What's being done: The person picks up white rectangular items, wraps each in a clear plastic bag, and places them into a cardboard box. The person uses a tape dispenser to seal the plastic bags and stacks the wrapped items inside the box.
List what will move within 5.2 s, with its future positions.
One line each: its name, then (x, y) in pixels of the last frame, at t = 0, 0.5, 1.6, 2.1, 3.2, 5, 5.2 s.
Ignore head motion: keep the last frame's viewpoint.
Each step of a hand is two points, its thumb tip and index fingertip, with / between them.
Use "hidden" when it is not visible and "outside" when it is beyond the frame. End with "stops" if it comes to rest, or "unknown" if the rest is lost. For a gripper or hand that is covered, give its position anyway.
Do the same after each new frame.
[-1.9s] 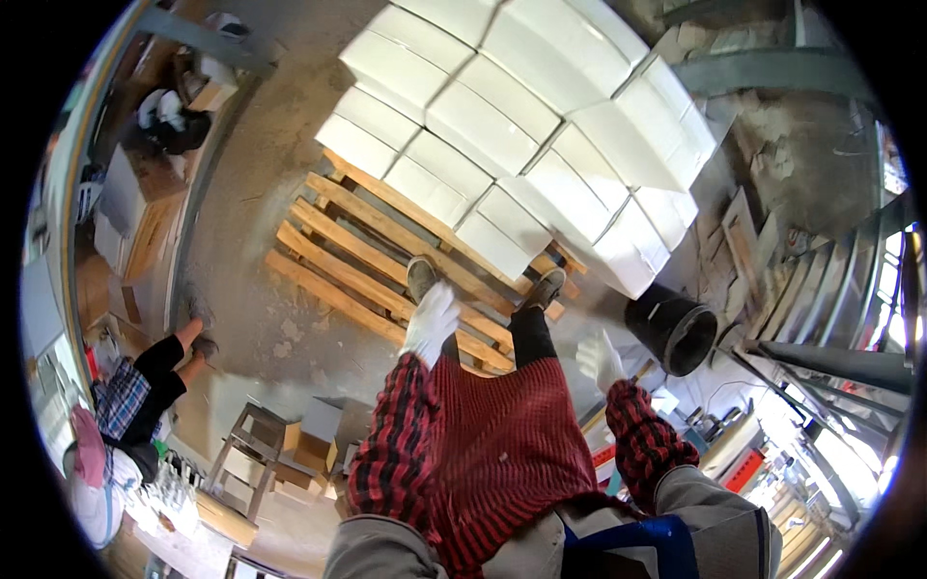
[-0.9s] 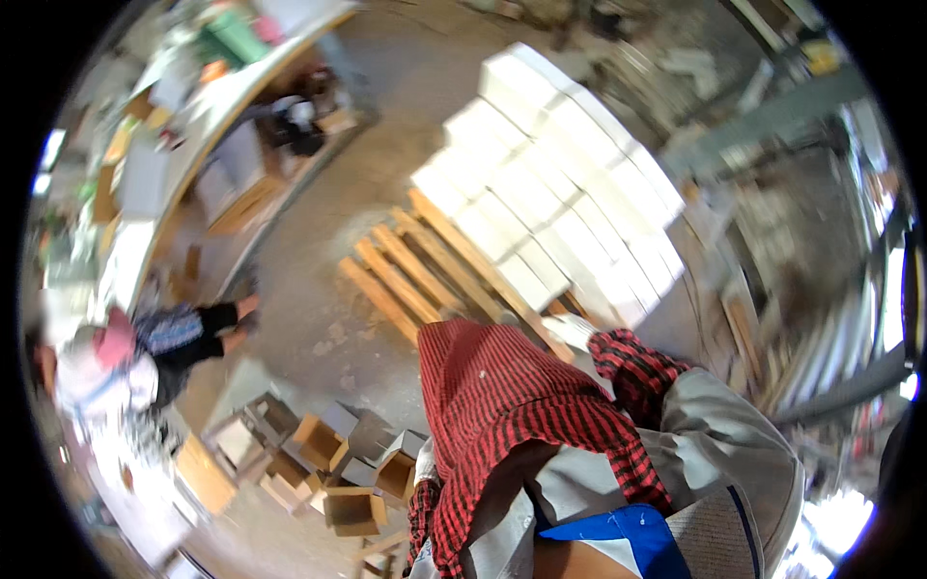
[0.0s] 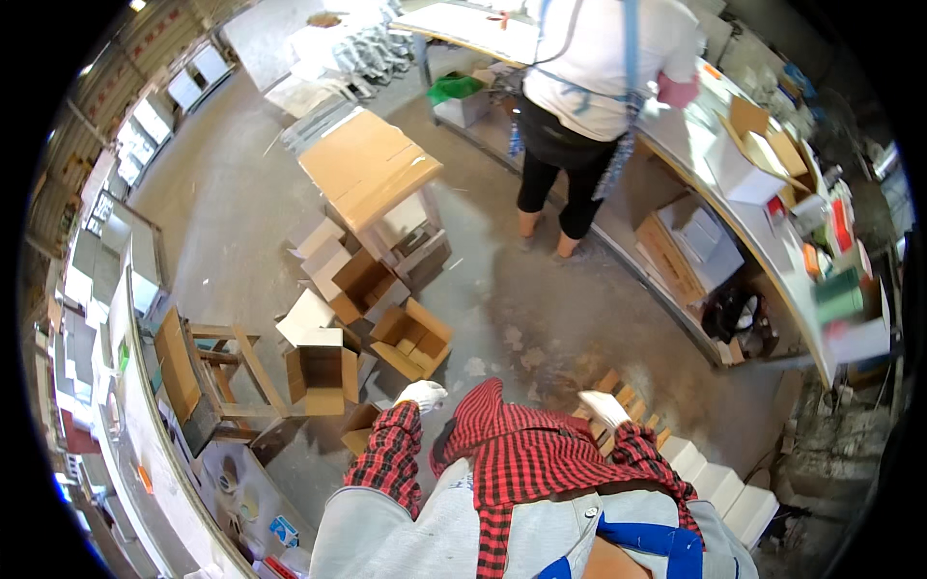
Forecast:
white cardboard box: (364, 285) (364, 285) (364, 285) (364, 285) (329, 314) (192, 119) (254, 52)
left hand: (443, 396)/(443, 397) (417, 331)/(420, 341) (313, 189)/(322, 203) (310, 180)/(311, 195) (312, 278)/(298, 294) (186, 155)/(176, 167) (237, 80)/(228, 83)
right hand: (580, 398)/(577, 395) (545, 279)/(550, 277) (385, 141)/(397, 151) (384, 130)/(395, 143) (340, 135)/(350, 133) (369, 127)/(377, 135) (367, 76)/(368, 94)

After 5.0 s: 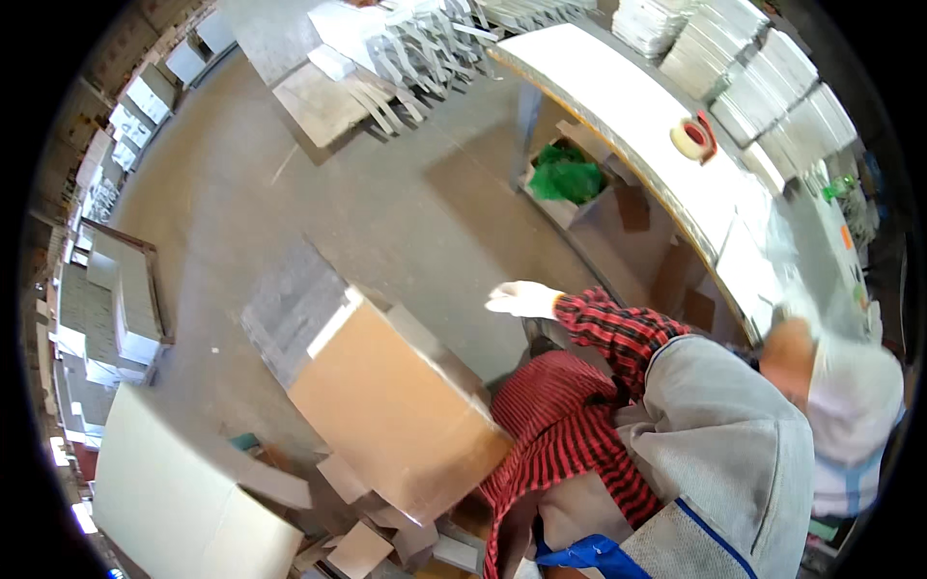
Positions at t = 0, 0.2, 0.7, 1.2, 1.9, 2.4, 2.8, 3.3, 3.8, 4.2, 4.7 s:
white cardboard box: (188, 492) (222, 251) outside outside outside stops
bunch of clear plastic bags: (775, 246) (775, 246) (775, 246) (775, 246) (775, 246) (775, 246) (759, 216) (765, 214) (779, 211) stops
left hand: outside (244, 465)/(223, 469) (544, 42)/(567, 29) (573, 77)/(582, 71) (540, 69)/(555, 54) (526, 41)/(521, 45) (615, 66)/(615, 74) (692, 100)/(693, 110) (749, 186)/(758, 185) (751, 176)/(745, 182) (754, 185)/(755, 181)
right hand: (489, 305)/(493, 300) (499, 206)/(489, 225) (570, 46)/(539, 49) (572, 42)/(597, 37) (554, 34)/(578, 29) (700, 135)/(707, 147) (756, 197)/(766, 218) (746, 195)/(748, 203) (744, 195)/(747, 196) (749, 186)/(756, 190) (751, 190)/(752, 210)

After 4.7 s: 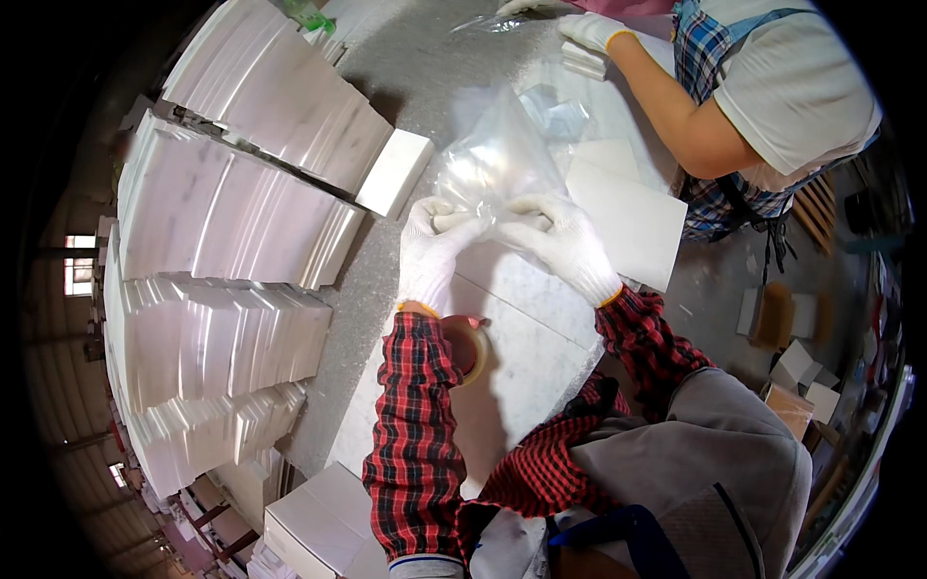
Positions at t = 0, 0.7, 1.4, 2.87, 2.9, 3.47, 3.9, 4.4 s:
clear plastic bag: (492, 162) (422, 202) (309, 459) (473, 484) (474, 482) (478, 466) (461, 458) (452, 456)
bunch of clear plastic bags: (504, 148) (501, 159) (469, 213) (483, 213) stops
left hand: (482, 220)/(455, 206) (323, 212)/(316, 213) (242, 463)/(225, 458) (516, 499)/(487, 475) (516, 496)/(490, 474) (518, 494)/(504, 489) (441, 451)/(383, 446) (441, 449)/(383, 454)
right hand: (504, 233)/(515, 208) (533, 170)/(536, 159) (461, 181)/(466, 158) (485, 458)/(487, 427) (489, 454)/(492, 425) (508, 452)/(515, 432) (484, 426)/(483, 404) (434, 398)/(419, 375)

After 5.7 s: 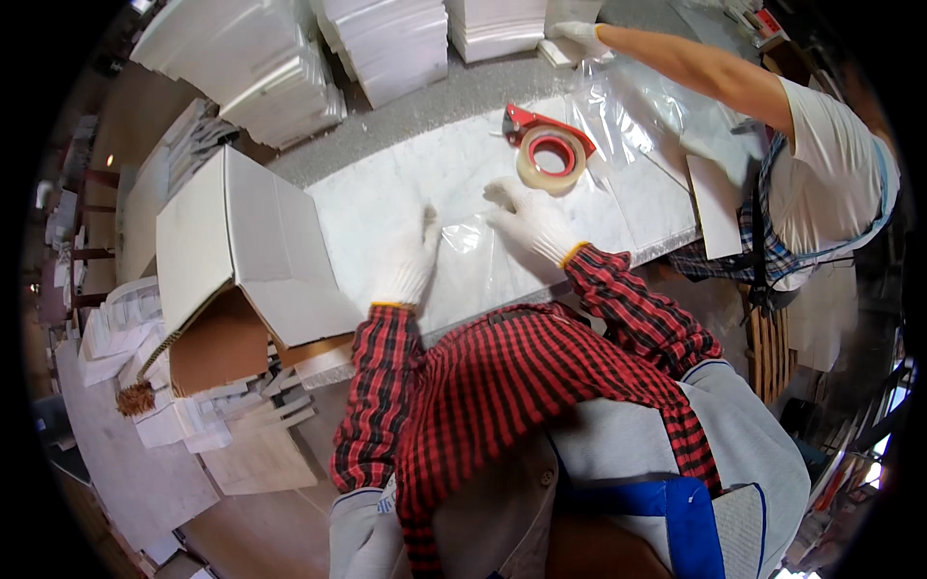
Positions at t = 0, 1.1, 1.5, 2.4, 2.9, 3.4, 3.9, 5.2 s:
clear plastic bag: (466, 261) (426, 240) (422, 228) (438, 209) (432, 213) (449, 219) (446, 220) (436, 272)
white marble tile: hidden hidden outside outside (205, 7) (474, 252) (446, 260) (450, 270)
left hand: (437, 229)/(425, 220) (476, 277)/(475, 267) (490, 261)/(487, 244) (472, 221)/(458, 193) (472, 221)/(461, 192) (395, 176)/(395, 166) (401, 191)/(397, 173) (404, 211)/(398, 210)
right hand: (496, 215)/(494, 190) (452, 282)/(425, 240) (443, 213)/(426, 176) (220, 19)/outside (203, 28)/outside (503, 277)/(477, 230) (472, 289)/(444, 248) (463, 289)/(438, 258)

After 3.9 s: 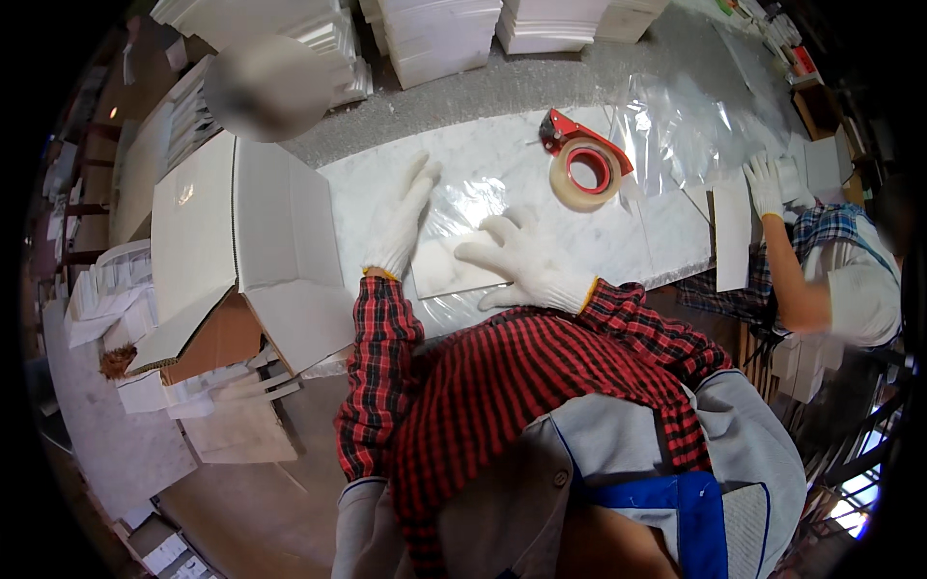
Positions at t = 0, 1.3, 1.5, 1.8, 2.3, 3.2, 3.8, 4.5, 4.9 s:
clear plastic bag: (466, 217) (452, 273) (454, 271) (467, 276) (472, 301) (470, 250) (485, 255) stops
white marble tile: (463, 262) (466, 271) (467, 271) (473, 269) (466, 272) (473, 264) (481, 267) stops
white marble tile: hidden hidden hidden hidden hidden outside outside outside (302, 112)
left hand: (423, 182)/(418, 160) (425, 205)/(417, 202) (428, 209)/(417, 202) (431, 253)/(428, 237) (454, 320)/(452, 307) (487, 279)/(492, 252) (492, 280)/(500, 250) (494, 285)/(492, 254) (491, 279)/(486, 251)
right hand: (487, 294)/(464, 250) (477, 292)/(456, 258) (475, 293)/(454, 259) (487, 237)/(460, 199) (518, 303)/(513, 299) outside (200, 5)/(177, 2) outside (306, 151)/(210, 113)

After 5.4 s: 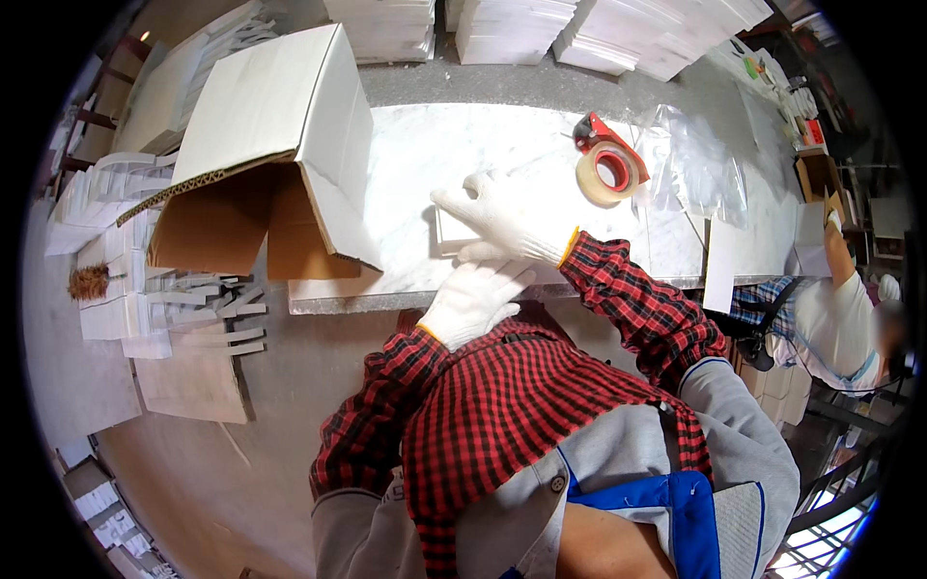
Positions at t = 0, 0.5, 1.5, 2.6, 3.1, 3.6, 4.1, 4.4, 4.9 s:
clear plastic bag: (478, 253) (488, 262) (488, 267) (507, 160) (497, 160) (500, 156) (484, 159) (497, 145) (482, 169)
white marble tile: (481, 243) (494, 245) (496, 250) (499, 238) stops
white marble tile: (478, 224) (495, 228) (500, 233) (500, 228) stops
left hand: (511, 305)/(525, 277) (456, 247)/(481, 190) (447, 218)/(418, 200) (465, 231)/(463, 209) (458, 199)/(451, 196) (452, 187)/(441, 192) (432, 178)/(419, 171) (474, 213)/(474, 192) (476, 205)/(478, 199)
right hand: (467, 251)/(443, 196) (531, 236)/(495, 182) (561, 207)/(544, 198) (528, 145)/(510, 111) (554, 205)/(561, 196) (529, 189)/(543, 205) (521, 188)/(534, 192) (515, 193)/(531, 193) outside

